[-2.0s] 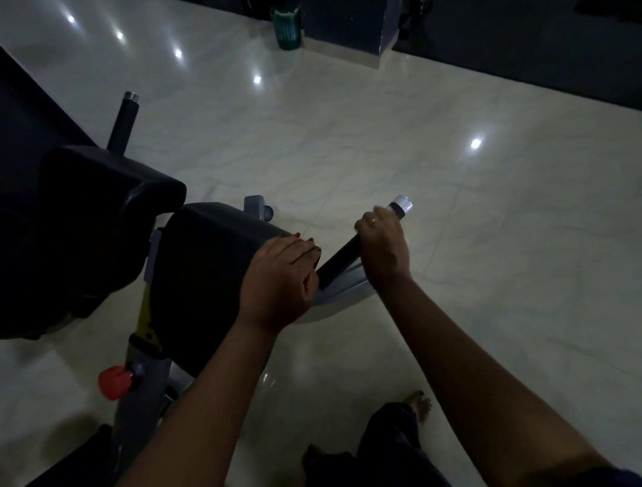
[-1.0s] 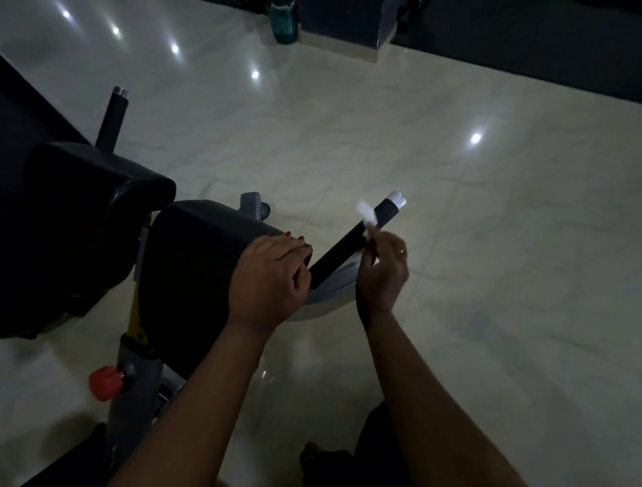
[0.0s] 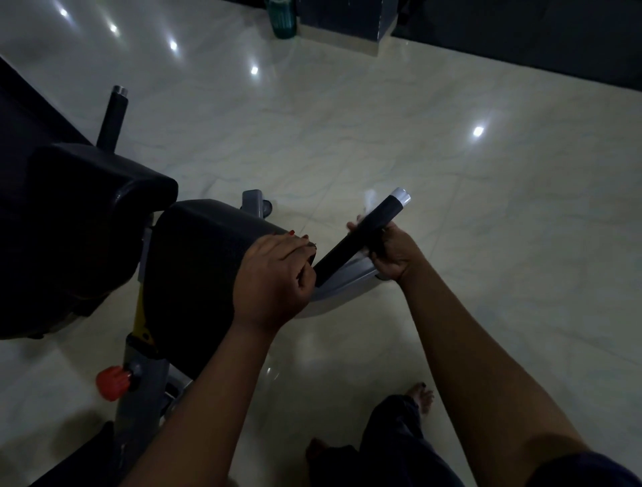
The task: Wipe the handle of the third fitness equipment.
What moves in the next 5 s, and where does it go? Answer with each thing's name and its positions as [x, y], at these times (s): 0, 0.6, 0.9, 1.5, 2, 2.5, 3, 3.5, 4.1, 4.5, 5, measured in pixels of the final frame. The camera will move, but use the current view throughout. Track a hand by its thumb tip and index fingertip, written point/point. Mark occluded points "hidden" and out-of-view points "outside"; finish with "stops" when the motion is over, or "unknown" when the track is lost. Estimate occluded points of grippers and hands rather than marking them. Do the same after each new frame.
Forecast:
white cleaning wipe: [367, 207] [400, 210] [347, 241] [356, 240] [357, 233] [372, 243] [343, 229] [395, 223] [431, 176] [446, 114] [335, 44]
left hand: [302, 261]/[308, 248] [300, 261]/[308, 248] [302, 261]/[309, 248] [301, 260]/[308, 248] [301, 260]/[308, 247] [302, 260]/[307, 247] [301, 261]/[308, 248] [302, 261]/[308, 254] [424, 164]/[409, 163] [439, 101]/[424, 101] [309, 34]/[312, 30]
right hand: [371, 219]/[368, 212] [388, 233]/[395, 215] [357, 257]/[355, 241] [327, 258]/[322, 251] [352, 263]/[348, 244] [366, 244]/[359, 230] [348, 235]/[350, 228] [393, 224]/[394, 212] [432, 162]/[426, 159] [452, 94]/[436, 104] [328, 14]/[322, 29]

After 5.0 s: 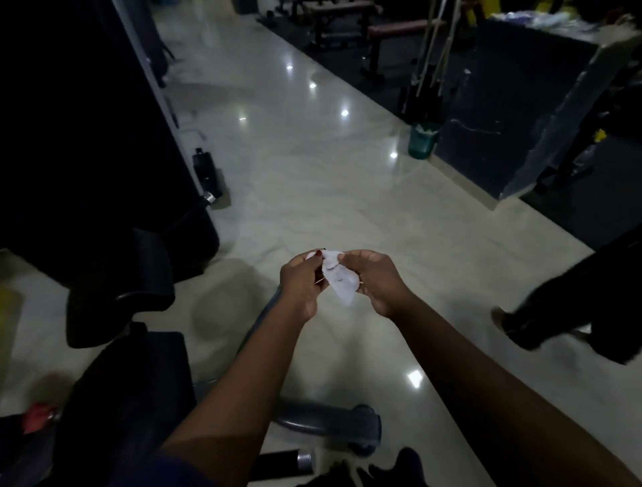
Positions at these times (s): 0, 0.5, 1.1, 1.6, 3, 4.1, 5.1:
white cleaning wipe: [339, 276] [279, 210] [245, 194] [183, 195] [202, 213] [167, 224] [169, 245]
left hand: [321, 257]/[328, 254] [255, 209]/[257, 209] [233, 193]/[231, 191] [186, 214]/[179, 209] [213, 200]/[212, 199] [203, 196]/[204, 209] [203, 201]/[204, 210]
right hand: [339, 256]/[334, 259] [289, 197]/[282, 194] [241, 187]/[236, 185] [179, 184]/[174, 187] [189, 204]/[194, 216] [172, 216]/[169, 224] [172, 243]/[168, 243]

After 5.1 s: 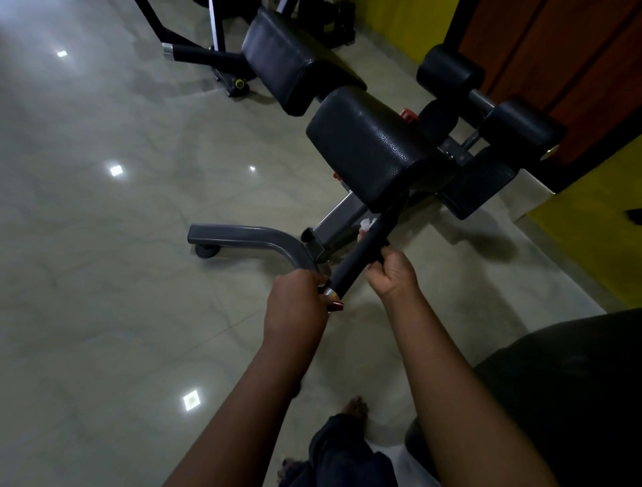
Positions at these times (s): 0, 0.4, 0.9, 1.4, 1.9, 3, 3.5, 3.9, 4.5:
white cleaning wipe: [367, 225] [392, 231] [387, 217] [373, 228] [359, 238] [367, 221] [388, 224] [351, 248] [364, 282]
left hand: [336, 298]/[330, 281] [336, 297]/[331, 283] [336, 298]/[329, 283] [339, 299]/[327, 284] [340, 299]/[311, 261] [338, 300]/[320, 272] [338, 301]/[324, 279] [338, 299]/[325, 278] [339, 298]/[325, 286]
right hand: [370, 240]/[370, 227] [392, 242]/[395, 232] [375, 239]/[369, 227] [363, 241]/[357, 236] [374, 235]/[359, 235] [385, 212]/[403, 202] [392, 239]/[391, 234] [352, 248]/[348, 236] [363, 281]/[361, 270]

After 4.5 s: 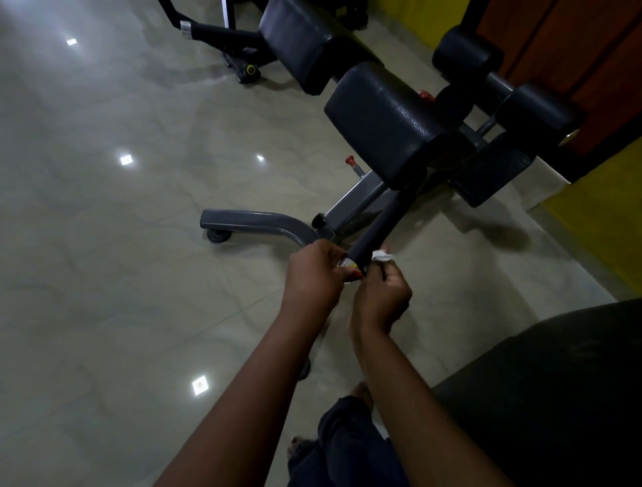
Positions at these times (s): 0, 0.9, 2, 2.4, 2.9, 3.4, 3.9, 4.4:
white cleaning wipe: [381, 257] [364, 224] [324, 274] [348, 267] [338, 275] [351, 269] [341, 270] [370, 267]
left hand: [358, 270]/[344, 259] [344, 274]/[344, 264] [319, 262]/[323, 254] [345, 256]/[350, 251] [321, 235]/[337, 226] [328, 259]/[341, 248] [328, 254]/[338, 256] [352, 275]/[340, 265]
right hand: [381, 255]/[379, 246] [381, 215]/[375, 219] [336, 268]/[334, 260] [344, 284]/[355, 263] [351, 266]/[337, 260] [359, 272]/[362, 264] [340, 285]/[339, 274] [379, 260]/[382, 249]

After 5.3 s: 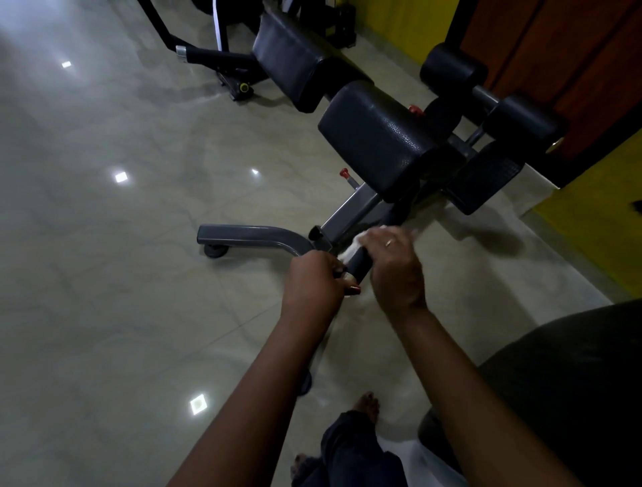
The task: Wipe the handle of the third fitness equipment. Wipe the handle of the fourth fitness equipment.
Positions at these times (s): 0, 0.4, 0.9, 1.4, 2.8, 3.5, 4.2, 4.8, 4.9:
white cleaning wipe: [353, 247] [389, 207] [383, 214] [397, 255] [427, 261] hidden hidden hidden hidden
left hand: [356, 286]/[344, 274] [357, 283]/[344, 272] [355, 282]/[345, 273] [352, 282]/[346, 271] [420, 270]/[423, 265] unknown
right hand: [370, 242]/[364, 235] [414, 224]/[410, 212] [383, 223]/[378, 214] [382, 263]/[382, 252] [429, 265]/[451, 249] unknown

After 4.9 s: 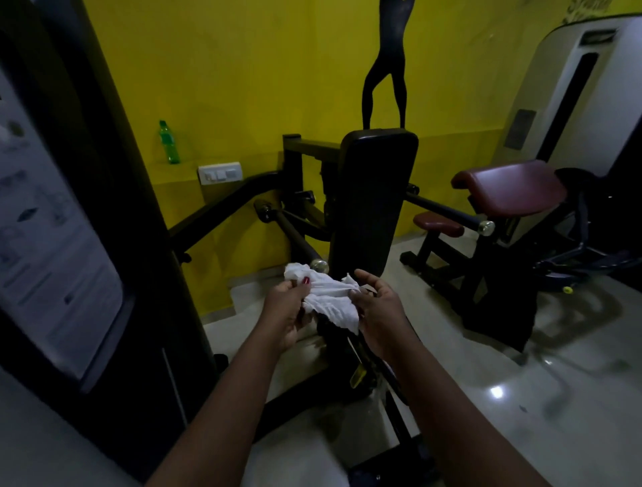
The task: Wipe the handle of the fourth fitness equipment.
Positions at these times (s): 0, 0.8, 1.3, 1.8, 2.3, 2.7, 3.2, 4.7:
white cleaning wipe: [326, 295] [316, 245] [304, 235] [306, 234] [302, 251] [311, 264] [314, 272] [342, 259]
left hand: [314, 282]/[318, 283] [310, 232]/[316, 240] [302, 229]/[302, 225] [293, 245]/[293, 240] [295, 249]/[297, 245] [310, 250]/[315, 245] [312, 258]/[315, 253] [311, 260]/[315, 253]
right hand: [351, 293]/[353, 275] [318, 228]/[317, 209] [308, 238]/[304, 223] [317, 240]/[307, 231] [306, 252]/[300, 250] [321, 276]/[316, 259] [323, 281]/[317, 267] [344, 257]/[339, 257]

